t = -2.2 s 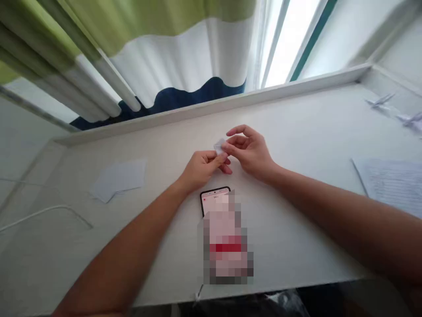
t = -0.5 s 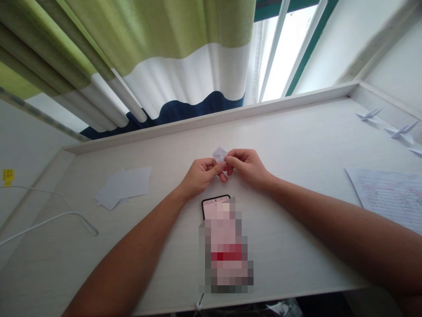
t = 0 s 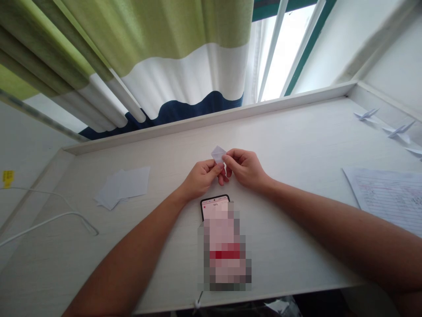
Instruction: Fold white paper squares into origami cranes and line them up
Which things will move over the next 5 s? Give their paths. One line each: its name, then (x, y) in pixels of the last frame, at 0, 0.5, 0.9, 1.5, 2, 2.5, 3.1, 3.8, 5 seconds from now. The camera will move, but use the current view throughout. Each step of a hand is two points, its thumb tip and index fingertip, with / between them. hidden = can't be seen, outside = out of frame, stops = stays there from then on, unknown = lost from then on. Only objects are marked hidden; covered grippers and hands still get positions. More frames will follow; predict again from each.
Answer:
small folded white paper: (218, 155) (221, 162) (219, 163) (220, 165) (220, 163) (218, 163) (218, 164) (219, 160) (223, 161)
left hand: (229, 163)/(224, 178) (226, 162)/(222, 166) (221, 161)/(219, 167) (222, 162)/(223, 167) (224, 162)/(223, 166) (222, 162)/(220, 169) (224, 159)/(219, 170) (227, 164)/(222, 171) (230, 172)/(220, 183)
right hand: (219, 157)/(225, 167) (224, 166)/(232, 173) (222, 165)/(226, 170) (218, 164)/(226, 170) (221, 159)/(226, 165) (220, 159)/(224, 165) (220, 157)/(226, 166) (222, 153)/(229, 164) (221, 155)/(222, 159)

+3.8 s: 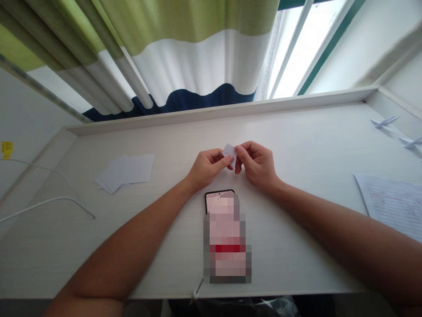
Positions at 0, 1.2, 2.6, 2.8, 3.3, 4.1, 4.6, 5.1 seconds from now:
small folded white paper: (229, 152) (233, 154) (235, 156) (233, 153) (239, 156) (234, 152) (230, 145) (228, 154)
left hand: (237, 157)/(230, 165) (239, 166)/(226, 177) (234, 167)/(223, 176) (235, 167)/(223, 176) (237, 168)/(232, 176) (236, 160)/(230, 168) (234, 153)/(229, 161) (233, 152)/(226, 156)
right hand: (235, 145)/(238, 157) (234, 146)/(232, 152) (231, 155)/(231, 156) (229, 159)/(227, 148) (230, 151)/(233, 155) (228, 154)/(234, 160) (230, 147)/(231, 153) (229, 150)/(234, 165)

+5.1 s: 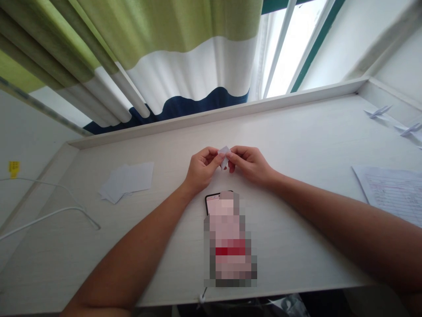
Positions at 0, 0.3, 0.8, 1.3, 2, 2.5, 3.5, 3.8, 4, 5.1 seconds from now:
left hand: (229, 154)/(223, 158) (229, 154)/(223, 159) (228, 153)/(222, 157) (230, 154)/(224, 158) (231, 156)/(225, 160) (231, 156)/(225, 160) (236, 164)/(234, 168) (237, 164)/(231, 171) (235, 161)/(230, 169) (233, 158)/(229, 168)
right hand: (224, 153)/(231, 167) (224, 151)/(228, 163) (223, 155)/(227, 158) (224, 154)/(229, 154) (226, 153)/(229, 156) (226, 151)/(230, 162) (221, 156)/(229, 164) (222, 155)/(231, 164) (224, 154)/(231, 163) (228, 146)/(233, 162)

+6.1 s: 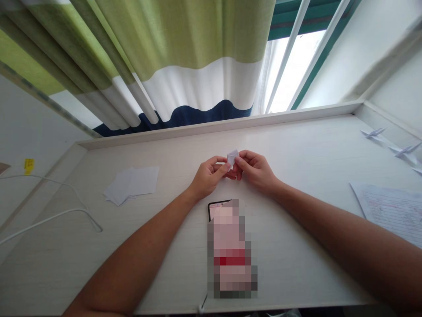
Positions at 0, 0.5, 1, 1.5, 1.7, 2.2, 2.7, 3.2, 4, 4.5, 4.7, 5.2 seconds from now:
small folded white paper: (232, 158) (231, 158) (231, 159) (231, 163) (229, 164) (228, 164) (229, 165) (230, 170) stops
left hand: (234, 165)/(230, 165) (232, 162)/(228, 163) (232, 168)/(228, 167) (231, 166)/(228, 159) (230, 166)/(228, 159) (228, 167)/(225, 164) (228, 167)/(222, 163) (224, 169)/(227, 166) (227, 171)/(227, 165) (227, 169)/(227, 171) (225, 168)/(225, 165) (227, 165)/(227, 166)
right hand: (235, 156)/(236, 164) (233, 158)/(243, 160) (230, 162)/(231, 160) (229, 163)/(229, 157) (228, 165)/(228, 161) (229, 165)/(234, 162) (231, 167)/(233, 159) (232, 169)/(230, 166) (233, 170)/(228, 167) (233, 169)/(230, 170) (231, 169)/(229, 169) (232, 166)/(229, 165)

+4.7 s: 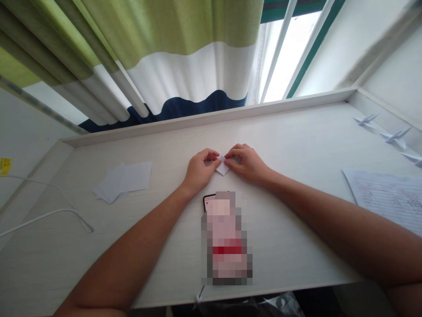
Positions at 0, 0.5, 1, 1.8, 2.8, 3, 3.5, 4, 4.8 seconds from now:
left hand: (220, 161)/(219, 157) (221, 158)/(221, 158) (219, 160)/(221, 161) (218, 164)/(221, 166) (221, 170)/(220, 174) (221, 170)/(220, 169) (221, 171)/(216, 167) (218, 165)/(217, 163) (215, 161)/(212, 164)
right hand: (225, 161)/(224, 162) (226, 158)/(223, 157) (226, 160)/(225, 163) (230, 166)/(224, 167) (227, 161)/(224, 163) (225, 163)/(224, 166) (222, 167)/(221, 169) stops

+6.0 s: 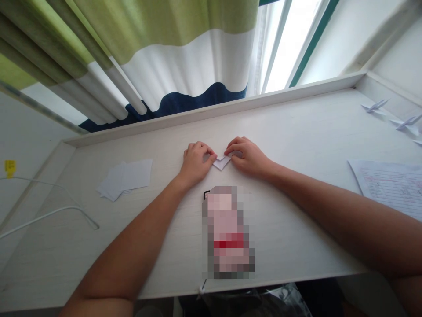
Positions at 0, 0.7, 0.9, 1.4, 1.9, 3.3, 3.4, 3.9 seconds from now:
left hand: (215, 156)/(214, 157) (216, 156)/(216, 157) (217, 151)/(215, 152) (223, 152)/(218, 151) (223, 151)/(217, 152) (224, 153)/(218, 146) (224, 153)/(218, 148) (226, 153)/(220, 150)
right hand: (232, 156)/(224, 158) (222, 159)/(222, 158) (221, 155)/(222, 156) stops

